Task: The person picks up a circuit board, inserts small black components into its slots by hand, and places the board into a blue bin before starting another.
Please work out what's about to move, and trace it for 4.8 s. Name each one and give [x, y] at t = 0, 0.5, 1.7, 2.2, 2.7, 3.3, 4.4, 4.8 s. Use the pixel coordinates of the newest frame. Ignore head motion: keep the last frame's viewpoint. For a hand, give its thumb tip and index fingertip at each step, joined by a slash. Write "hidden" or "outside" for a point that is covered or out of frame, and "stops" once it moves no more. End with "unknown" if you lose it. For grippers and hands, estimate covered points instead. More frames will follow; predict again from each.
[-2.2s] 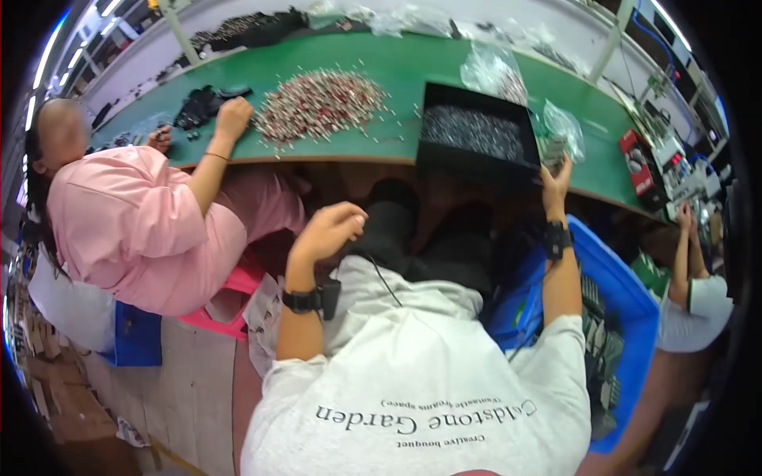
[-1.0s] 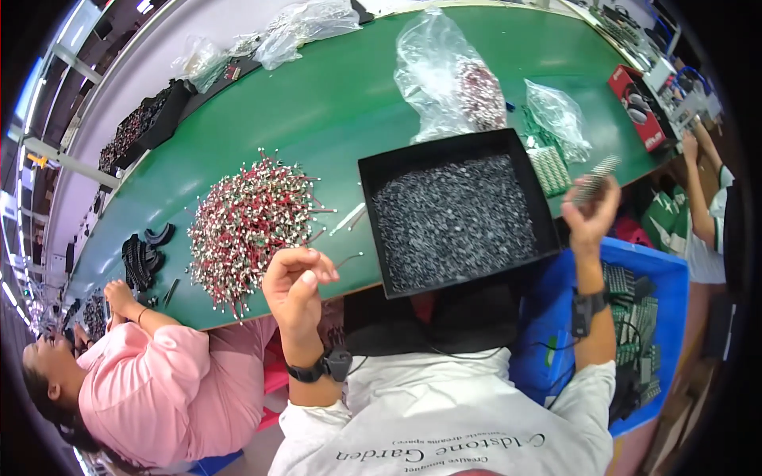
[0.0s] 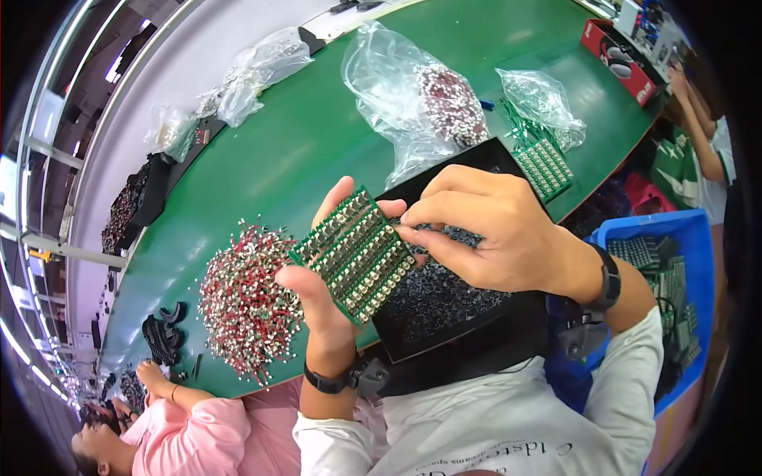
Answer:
green circuit board panel: [354, 255] [357, 235] [321, 296] [406, 301] [394, 265] [358, 263] [370, 259] [377, 259]
left hand: [262, 279]/[348, 182] [279, 268]/[350, 183] [247, 307]/[359, 226] [328, 315]/[409, 224] [320, 259]/[385, 209] [272, 261]/[367, 203] [285, 253]/[377, 199] [285, 253]/[379, 197]
right hand: [424, 236]/[412, 219] [420, 205]/[407, 191] [380, 278]/[359, 266] [448, 276]/[433, 267] [440, 261]/[425, 241] [426, 253]/[411, 241] [437, 259]/[423, 249] [424, 263]/[409, 251]

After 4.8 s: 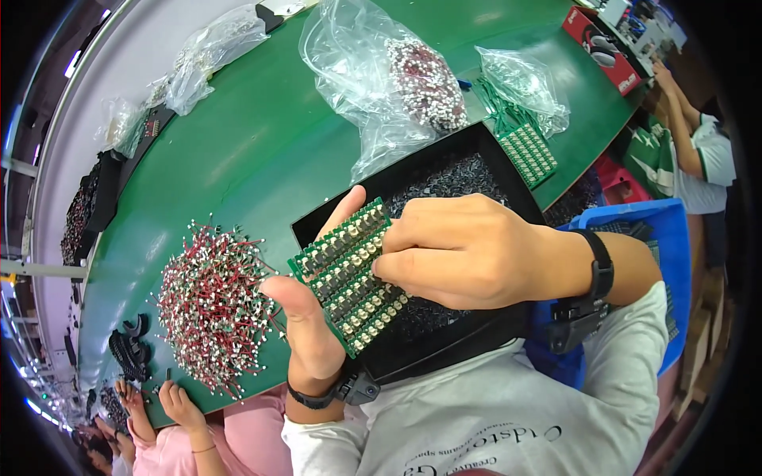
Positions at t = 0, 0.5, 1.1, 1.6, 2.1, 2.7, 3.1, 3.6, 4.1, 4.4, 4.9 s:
green circuit board panel: [352, 277] [354, 276] [367, 275] [358, 271] [358, 267] [368, 268] [354, 274] [357, 277] [356, 280] [345, 281] [353, 281]
left hand: [238, 285]/[348, 196] [248, 287]/[345, 195] [255, 290]/[359, 196] [257, 289]/[349, 193] [272, 289]/[341, 189] [299, 299]/[355, 189] [249, 293]/[341, 192] [250, 300]/[344, 194] [244, 309]/[344, 196] [209, 318]/[335, 193] [236, 304]/[343, 197]
right hand: [405, 274]/[389, 264] [402, 281]/[382, 271] [410, 283]/[385, 273] [417, 276]/[409, 263] [412, 274]/[391, 265] [396, 310]/[383, 298] [432, 276]/[423, 267] [412, 298]/[400, 288] [416, 298]/[399, 291] [438, 287]/[426, 276] [427, 290]/[406, 285]

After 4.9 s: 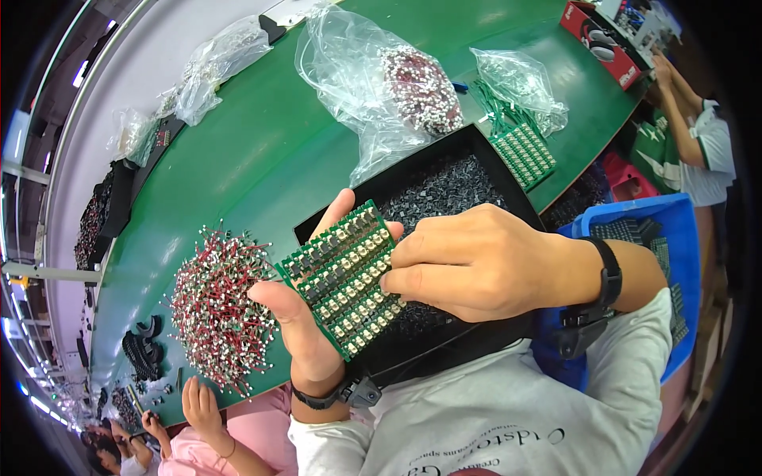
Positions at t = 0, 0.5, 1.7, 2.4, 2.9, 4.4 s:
green circuit board panel: [344, 280] [341, 285] [366, 304] [363, 297] [363, 299] [385, 315]
left hand: [234, 298]/[339, 202] [222, 300]/[339, 203] [256, 316]/[361, 217] [253, 308]/[357, 216] [265, 313]/[359, 218] [322, 313]/[383, 223]
right hand: [418, 289]/[396, 283] [431, 275]/[420, 277] [401, 257]/[388, 245] [420, 252]/[410, 239] [409, 251]/[407, 241] [388, 276]/[375, 273]

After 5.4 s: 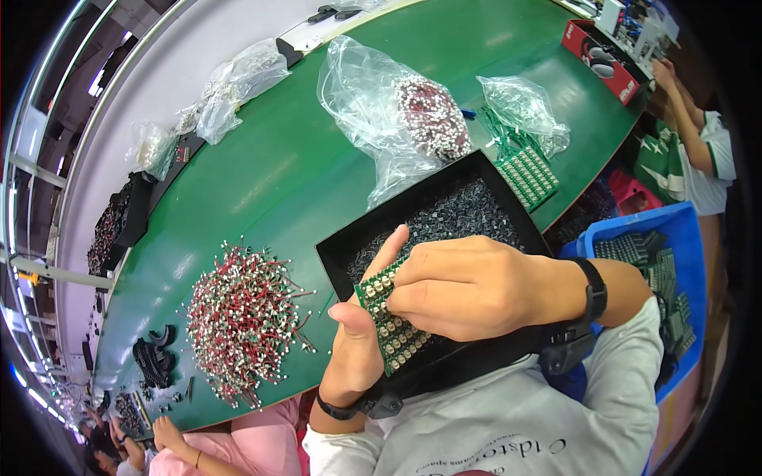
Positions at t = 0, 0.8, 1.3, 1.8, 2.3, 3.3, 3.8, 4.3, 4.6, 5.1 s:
green circuit board panel: [389, 317] [388, 323] [382, 311] [409, 285] [331, 295] [323, 309] [343, 301] [370, 275] [372, 287] [371, 293]
left hand: [330, 312]/[387, 228] [338, 319]/[383, 229] [322, 330]/[373, 228] [454, 333]/[367, 232] [353, 382]/[274, 225] [371, 387]/[296, 229] [404, 368]/[321, 220] [415, 306]/[335, 206] [419, 318]/[335, 211] [423, 341]/[340, 216]
right hand: [410, 306]/[400, 303] [411, 312]/[391, 307] [410, 302]/[389, 289] [439, 292]/[404, 232] [387, 311]/[361, 260] [401, 259]/[387, 258] [430, 254]/[418, 249] [437, 236]/[430, 229] [435, 236]/[424, 230] [431, 227]/[421, 223]

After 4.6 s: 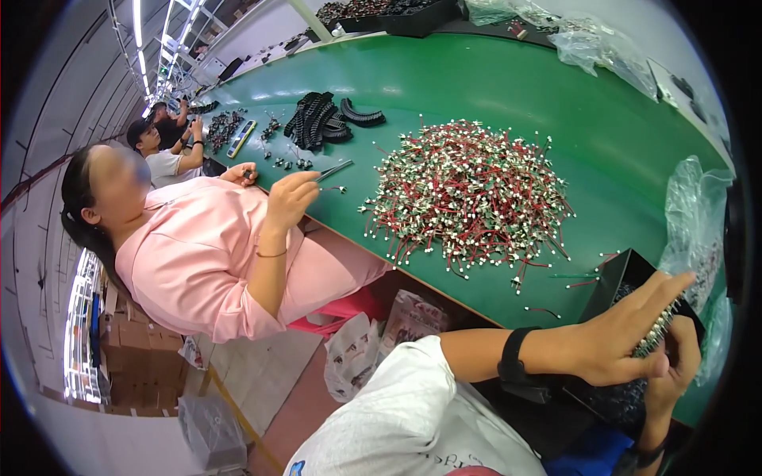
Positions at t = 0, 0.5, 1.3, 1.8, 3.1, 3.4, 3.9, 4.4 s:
green circuit board panel: [654, 331] [656, 336] [649, 312] [658, 326] [658, 321] [655, 324] [658, 342] [660, 343]
left hand: [657, 382]/[682, 266] [648, 398]/[686, 276] [647, 366]/[665, 252] [661, 368]/[661, 256] [666, 360]/[660, 255] [655, 374]/[671, 271] [658, 389]/[683, 292] [654, 390]/[684, 292]
right hand: [660, 339]/[665, 329] [665, 331]/[668, 323] [652, 330]/[663, 312] [660, 323]/[668, 309] [666, 321]/[674, 309] [665, 314]/[671, 301] [680, 330]/[685, 316] [684, 326]/[686, 312]

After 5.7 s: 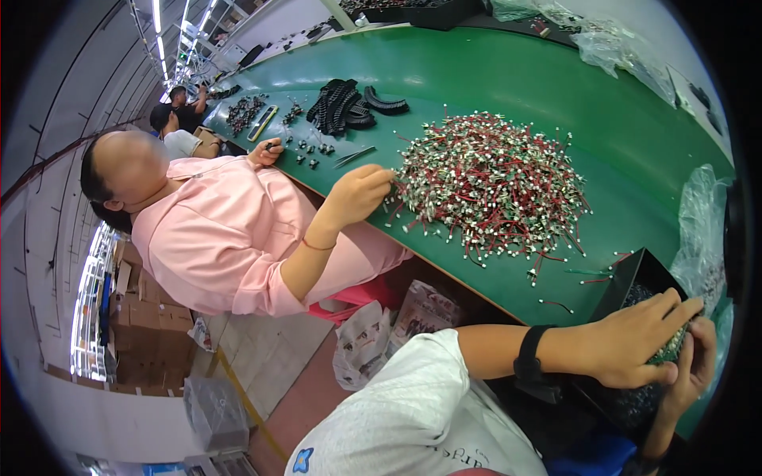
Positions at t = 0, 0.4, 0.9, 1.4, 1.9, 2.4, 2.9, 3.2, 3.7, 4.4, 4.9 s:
green circuit board panel: [669, 345] [669, 342] [652, 298] [665, 323] [664, 333] [666, 319] [663, 330] [667, 314] [662, 327] [662, 322] [661, 331]
left hand: [656, 387]/[691, 298] [660, 389]/[689, 290] [665, 305]/[665, 245] [669, 355]/[674, 270] [657, 384]/[679, 274] [667, 366]/[673, 255] [656, 383]/[678, 269] [669, 363]/[670, 247] [654, 385]/[676, 267] [656, 380]/[670, 259] [641, 393]/[685, 281]
right hand: [688, 342]/[692, 328] [691, 333]/[697, 314] [672, 308]/[674, 298] [677, 319]/[685, 307] [678, 319]/[685, 310] [680, 320]/[687, 311] [677, 319]/[683, 312] [669, 326]/[674, 316] [674, 321]/[680, 311] [674, 330]/[682, 320] [670, 335]/[679, 329]

